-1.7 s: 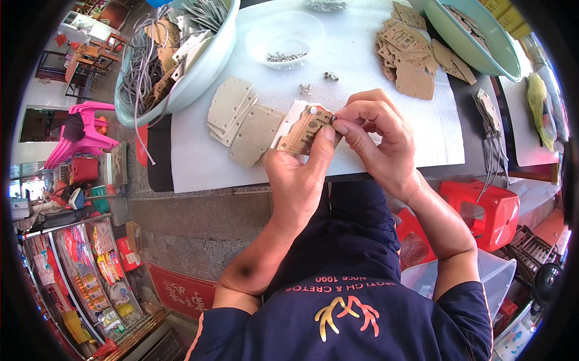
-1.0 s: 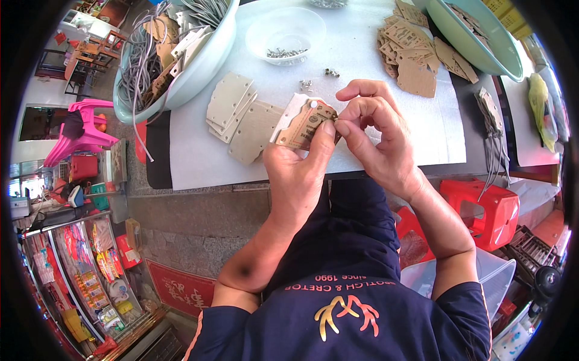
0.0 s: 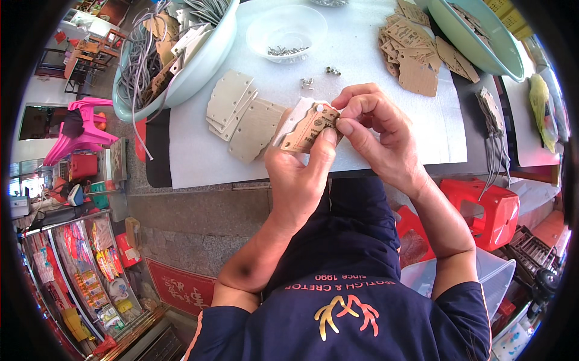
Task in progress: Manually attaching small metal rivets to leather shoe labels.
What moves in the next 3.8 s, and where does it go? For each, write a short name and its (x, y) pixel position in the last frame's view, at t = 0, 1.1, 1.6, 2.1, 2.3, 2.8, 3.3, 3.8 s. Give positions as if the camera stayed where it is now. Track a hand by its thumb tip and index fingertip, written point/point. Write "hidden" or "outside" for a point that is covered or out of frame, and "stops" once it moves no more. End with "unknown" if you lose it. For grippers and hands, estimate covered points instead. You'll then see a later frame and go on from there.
brown printed leather label with grey backing and rivets: (307, 125) (308, 127) (312, 122) (300, 117) (294, 115) (286, 123) (257, 134) (261, 126)
small silver rivet cap: hidden hidden hidden (323, 108) (317, 105) (309, 116) (270, 123) (278, 114)
left hand: (330, 130)/(329, 113) (330, 135)/(327, 115) (335, 133)/(331, 108) (312, 123)/(307, 95) (306, 121)/(301, 92) (309, 143)/(303, 117) (284, 147)/(278, 125) (287, 140)/(285, 123)
right hand: (342, 127)/(346, 120) (341, 130)/(344, 118) (342, 124)/(344, 120) (342, 119)/(328, 111) (337, 127)/(330, 128) (333, 136)/(333, 135) (322, 89)/(331, 86) (318, 87)/(326, 81)

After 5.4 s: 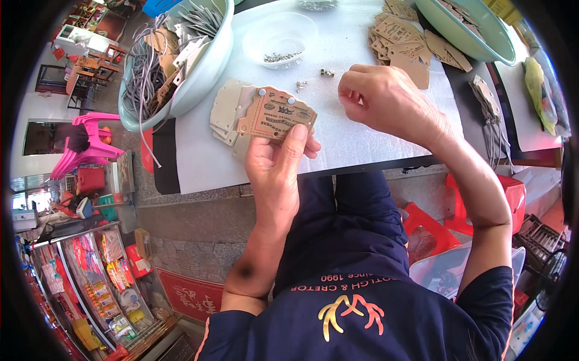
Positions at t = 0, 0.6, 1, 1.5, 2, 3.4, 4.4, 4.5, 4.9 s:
brown printed leather label with grey backing and rivets: (277, 116) (292, 109) (291, 108) (293, 107) (293, 104) (279, 113) stops
small silver rivet cap: (291, 100) (309, 96) (308, 97) (311, 94) (311, 91) (296, 101) (296, 99) (294, 97) (293, 92)
left hand: (301, 128)/(300, 119) (316, 126)/(319, 113) (317, 126)/(313, 106) (317, 125)/(313, 106) (318, 120)/(312, 101) (307, 123)/(307, 108) (307, 121)/(308, 109) (305, 118)/(309, 108) (307, 114)/(313, 106)
right hand: (352, 97)/(355, 94) (333, 120)/(324, 122) (337, 122)/(329, 127) (336, 115)/(332, 123) (340, 106)/(330, 115) (343, 75)/(346, 71) (345, 60)/(346, 54) (351, 61)/(353, 56) (332, 118)/(338, 111)

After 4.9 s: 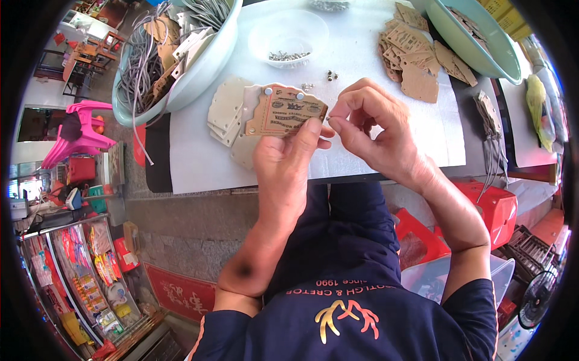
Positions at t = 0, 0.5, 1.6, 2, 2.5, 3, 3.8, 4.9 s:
brown printed leather label with grey backing and rivets: (285, 112) (290, 115) (298, 128) (301, 129) (303, 125) (293, 113) (301, 110) (313, 101)
small silver rivet cap: (299, 96) (309, 100) (322, 113) (330, 117) (329, 110) (309, 97) (324, 99) hidden
small silver rivet cap: (328, 118) (328, 121) (333, 128) (332, 126) (330, 125) (328, 123) hidden (344, 115)
left hand: (313, 120)/(319, 111) (317, 126)/(320, 114) (324, 135)/(319, 113) (330, 139)/(327, 119) (327, 136)/(327, 116) (312, 126)/(313, 106) (339, 131)/(335, 118) (282, 102)/(300, 98)
right hand: (338, 126)/(345, 119) (338, 129)/(340, 124) (339, 131)/(338, 119) (340, 136)/(341, 125) (336, 131)/(337, 126) (347, 103)/(331, 112) (341, 113)/(336, 114) (345, 94)/(340, 104)

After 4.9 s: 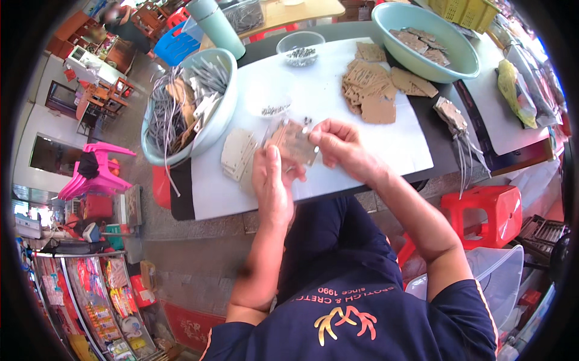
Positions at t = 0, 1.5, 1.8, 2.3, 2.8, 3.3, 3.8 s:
brown printed leather label: hidden hidden hidden (367, 79) (366, 69) (384, 86) (312, 170)
left hand: (270, 147)/(284, 143) (308, 166)/(312, 159) (312, 167)/(318, 162) (313, 165)/(318, 158) (310, 165)/(317, 159) (311, 165)/(317, 159) (304, 189)/(303, 177)
right hand: (313, 135)/(313, 142) (372, 65)/(373, 64) (362, 80)/(364, 65) (361, 81)/(356, 71) (361, 57)/(366, 54) (385, 74)/(380, 65) (327, 167)/(330, 162)

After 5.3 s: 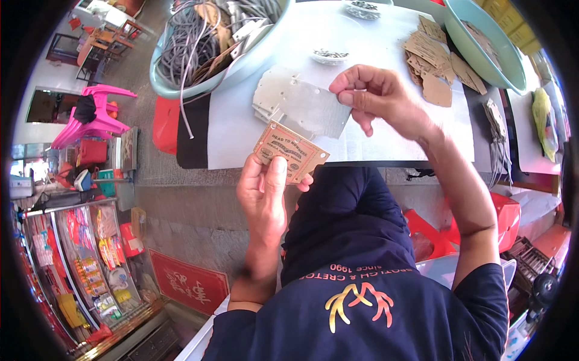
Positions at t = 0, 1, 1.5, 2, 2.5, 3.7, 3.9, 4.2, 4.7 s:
brown printed leather label: (290, 153) (333, 128) (329, 133) (332, 137) (337, 139) (372, 165) (379, 149) (384, 125) (388, 130)
grey backing piece with punched holes: (314, 109) (326, 117) (322, 125) (325, 131) (332, 135) (369, 160) (373, 142) (372, 121) (377, 127)
left hand: (274, 159)/(284, 147) (313, 120)/(326, 122) (314, 130)/(312, 129) (325, 124)/(319, 93) (328, 126)/(339, 90) (388, 157)/(373, 93) (383, 154)/(374, 97) (373, 123)/(377, 109) (361, 121)/(381, 127)
right hand: (342, 99)/(334, 96) (367, 130)/(358, 125) (346, 154)/(351, 138) (356, 155)/(352, 151) (360, 156)/(359, 158) (385, 151)/(378, 142) (398, 134)/(392, 132) (411, 121)/(401, 121) (390, 145)/(399, 106)

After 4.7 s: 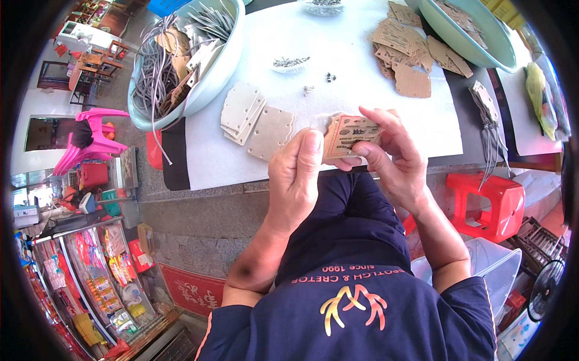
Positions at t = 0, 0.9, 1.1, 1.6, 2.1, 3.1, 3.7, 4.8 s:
brown printed leather label: (350, 137) (349, 133) (348, 132) (353, 148) (337, 152) (314, 156) stops
grey backing piece with punched holes: (339, 134) (340, 131) (338, 129) (343, 143) (326, 146) (298, 150) stops
left hand: (314, 134)/(342, 135) (316, 139)/(339, 137) (324, 135)/(339, 131) (331, 137)/(346, 142) (322, 144)/(318, 127) (288, 146)/(291, 134) (289, 147)/(296, 136) (292, 150)/(290, 131)
right hand: (356, 151)/(362, 108) (351, 147)/(363, 101) (350, 149)/(359, 106) (362, 133)/(353, 132) (344, 136)/(342, 136) (331, 80)/(332, 75) (327, 87)/(330, 83) (343, 104)/(346, 100)

